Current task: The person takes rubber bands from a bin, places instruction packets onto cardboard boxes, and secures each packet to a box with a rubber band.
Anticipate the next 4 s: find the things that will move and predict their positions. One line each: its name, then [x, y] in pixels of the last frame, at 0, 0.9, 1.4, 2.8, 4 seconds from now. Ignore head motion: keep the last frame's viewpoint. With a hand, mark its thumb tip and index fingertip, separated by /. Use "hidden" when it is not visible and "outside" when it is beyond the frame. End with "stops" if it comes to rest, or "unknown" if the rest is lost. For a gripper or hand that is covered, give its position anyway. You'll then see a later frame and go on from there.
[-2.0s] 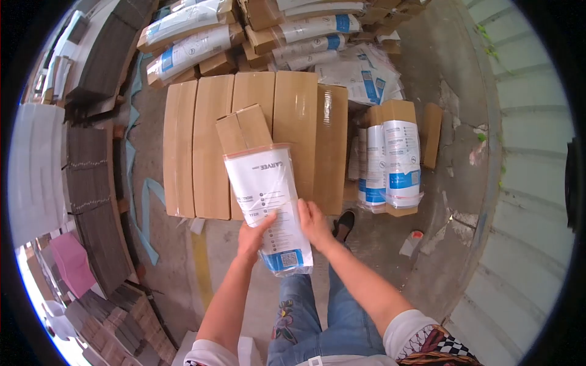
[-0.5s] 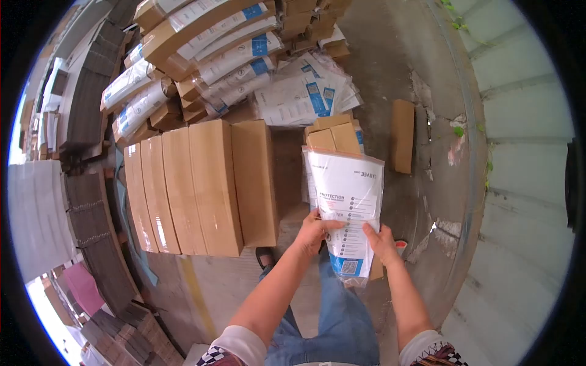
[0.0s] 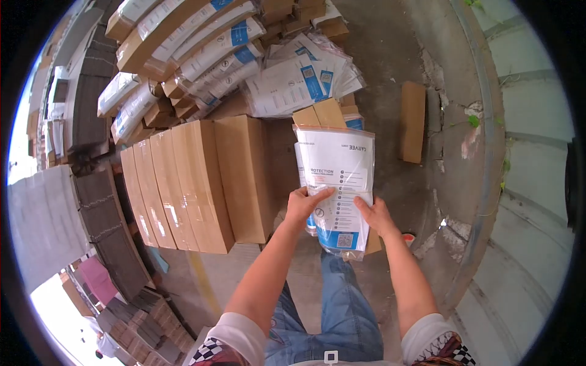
long cardboard box with banded instruction packet: [335, 178] [336, 179] [355, 166] stops
white and blue instruction packet in clear bag: [286, 88] [286, 88] [286, 88] [286, 88] [274, 87]
left hand: [330, 191]/[324, 192] [325, 204]/[315, 195] [297, 242]/[288, 236] [157, 310]/[161, 309] [167, 144]/[159, 127]
right hand: [355, 199]/[359, 195] [354, 192]/[357, 193] [368, 192]/[367, 195] [175, 281]/[182, 273] [293, 84]/[305, 81]

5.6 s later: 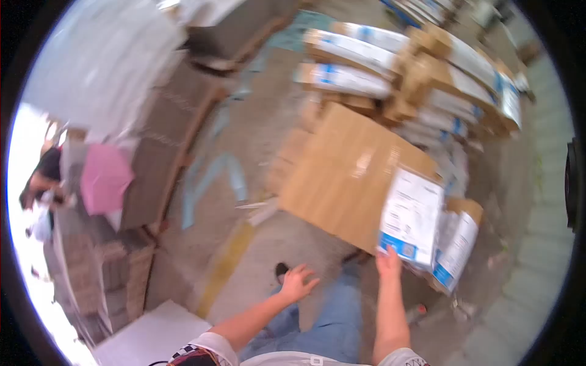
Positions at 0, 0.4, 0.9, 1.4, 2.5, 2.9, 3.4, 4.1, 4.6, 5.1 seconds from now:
white and blue instruction packet in clear bag: [411, 218] [396, 215] stops
bunch of yellow rubber bands: hidden hidden [78, 179] [101, 176] [80, 179] [87, 177] [93, 186] [93, 186] hidden hidden
single yellow rubber band: hidden hidden hidden hidden [83, 175] [87, 166] [89, 154] [96, 154] [104, 152] [164, 218]
left hand: [318, 277]/[313, 267] [172, 254]/[173, 252] [86, 202]/[87, 203] [102, 177]/[101, 176] [81, 181]/[82, 177] [87, 178]/[88, 174] [104, 165]/[104, 160] [99, 164]/[97, 163] [85, 154]/[86, 155] [159, 217]/[163, 218]
right hand: [392, 244]/[395, 239] [367, 244]/[362, 249] [276, 224]/[283, 222] [179, 240]/[190, 237] [81, 169]/[84, 171] [85, 163]/[88, 164] [88, 152]/[89, 152] [95, 151]/[97, 151] [103, 153]/[105, 151] [169, 219]/[171, 219]

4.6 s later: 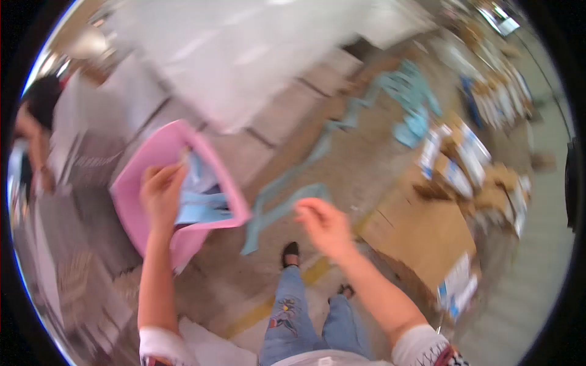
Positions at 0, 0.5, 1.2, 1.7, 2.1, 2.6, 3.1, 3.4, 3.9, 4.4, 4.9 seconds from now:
white and blue instruction packet in clear bag: [457, 286] [457, 286] [457, 286] [456, 278] [456, 275] [454, 275] [458, 282] stops
long brown cardboard box: [445, 262] [445, 262] [445, 262] [445, 262] [445, 264] [448, 264] [453, 274] [454, 274] [461, 277] stops
single yellow rubber band: [299, 209] [411, 308] hidden hidden hidden hidden hidden [458, 298] [458, 310] [456, 315] [456, 307]
left hand: [186, 172]/[184, 171] [411, 309]/[409, 309] [450, 296]/[448, 290] [450, 287]/[449, 280] [451, 285]/[449, 281] [447, 287]/[444, 284] [452, 292]/[449, 293] [451, 288]/[449, 285] [461, 309]/[460, 311] [458, 314]/[456, 314] [453, 296]/[451, 303]
right hand: [300, 213]/[297, 207] [417, 308]/[412, 307] [457, 315]/[453, 312] [451, 296]/[446, 295] [450, 294]/[444, 292] [452, 292]/[447, 292] [456, 298]/[451, 298] [457, 297]/[458, 292] [454, 312]/[457, 304] [456, 313]/[455, 312] [460, 315]/[459, 317]

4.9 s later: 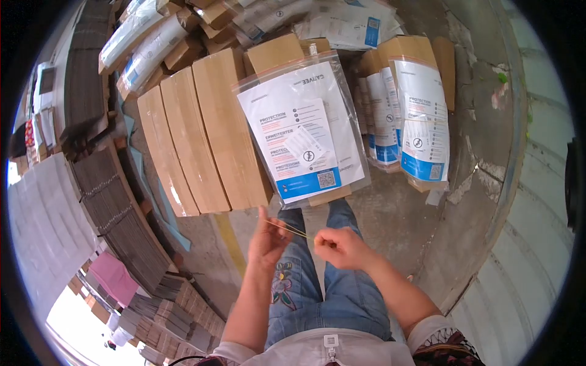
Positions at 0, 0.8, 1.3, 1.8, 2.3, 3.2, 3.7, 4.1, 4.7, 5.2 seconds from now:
single yellow rubber band: [291, 229] [330, 183] [325, 176] [321, 190] [315, 198] [315, 197] [314, 192] [314, 190] [318, 191] [314, 162]
left hand: [262, 208]/[276, 222] [326, 174]/[312, 171] [311, 176]/[305, 174] [305, 186]/[309, 179] [306, 185]/[311, 179] [303, 184]/[308, 181] [303, 184]/[305, 180] [301, 183]/[303, 177] [305, 183]/[307, 175] [290, 198]/[298, 181]
right hand: [321, 248]/[325, 250] [351, 182]/[351, 172] [345, 172]/[344, 172] [345, 181]/[342, 184] [326, 191]/[324, 184] [300, 214]/[302, 214] [316, 246]/[321, 244] [312, 210]/[311, 214] [329, 212]/[327, 217] [347, 146]/[340, 157]

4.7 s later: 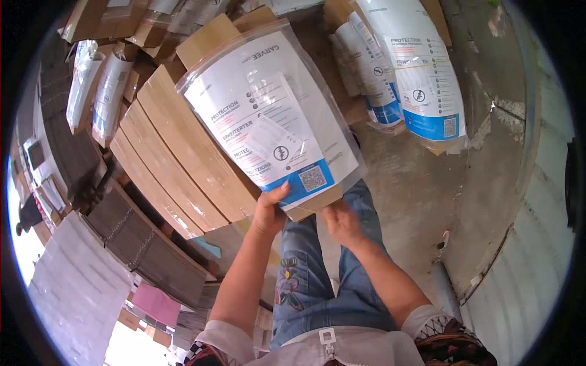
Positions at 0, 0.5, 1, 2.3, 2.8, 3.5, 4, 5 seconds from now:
white and blue instruction packet in clear bag: [271, 119] [261, 127] [267, 129] [316, 228] [312, 248] [215, 300] [168, 261] [172, 165]
long brown cardboard box: [262, 117] [254, 122] [257, 121] [307, 218] [296, 245] [206, 299] [161, 259] [166, 163]
single yellow rubber band: [307, 188] [297, 151] [278, 132] [313, 239] [289, 269] [201, 312] [158, 268] hidden
left hand: [285, 185]/[292, 171] [273, 206]/[282, 180] [280, 206]/[286, 184] [327, 268]/[317, 237] [306, 302]/[290, 272] [205, 326]/[206, 307] [161, 279]/[161, 267] [168, 193]/[171, 194]
right hand: [325, 210]/[327, 212] [330, 122]/[327, 137] [291, 67]/[293, 64] [338, 258]/[338, 222] [319, 298]/[314, 265] [210, 325]/[212, 310] [234, 287]/[236, 266] [217, 276]/[216, 259]

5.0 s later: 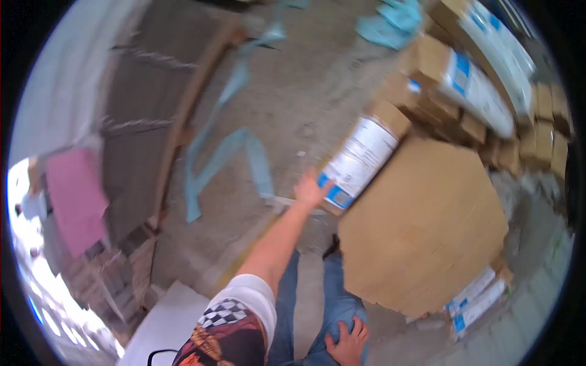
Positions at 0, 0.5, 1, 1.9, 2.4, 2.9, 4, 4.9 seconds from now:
white and blue instruction packet in clear bag: [357, 163] [345, 170] [345, 170] [345, 170] [345, 170] [345, 170] hidden hidden
long brown cardboard box: [363, 156] [345, 171] [345, 171] [345, 171] [345, 171] [345, 171] hidden hidden
single yellow rubber band: hidden hidden hidden hidden [39, 219] outside hidden hidden
left hand: [336, 186]/[313, 173] [85, 245]/[92, 235] [61, 217]/[62, 214] [79, 196]/[81, 191] [40, 226]/[39, 219] outside [500, 259]/[505, 247] [499, 232]/[507, 212]
right hand: [330, 339]/[347, 324] [341, 335]/[349, 320] [233, 316]/[246, 306] [169, 289]/[180, 281] [86, 263]/[91, 255] outside [505, 308]/[507, 295] [481, 199]/[494, 196]

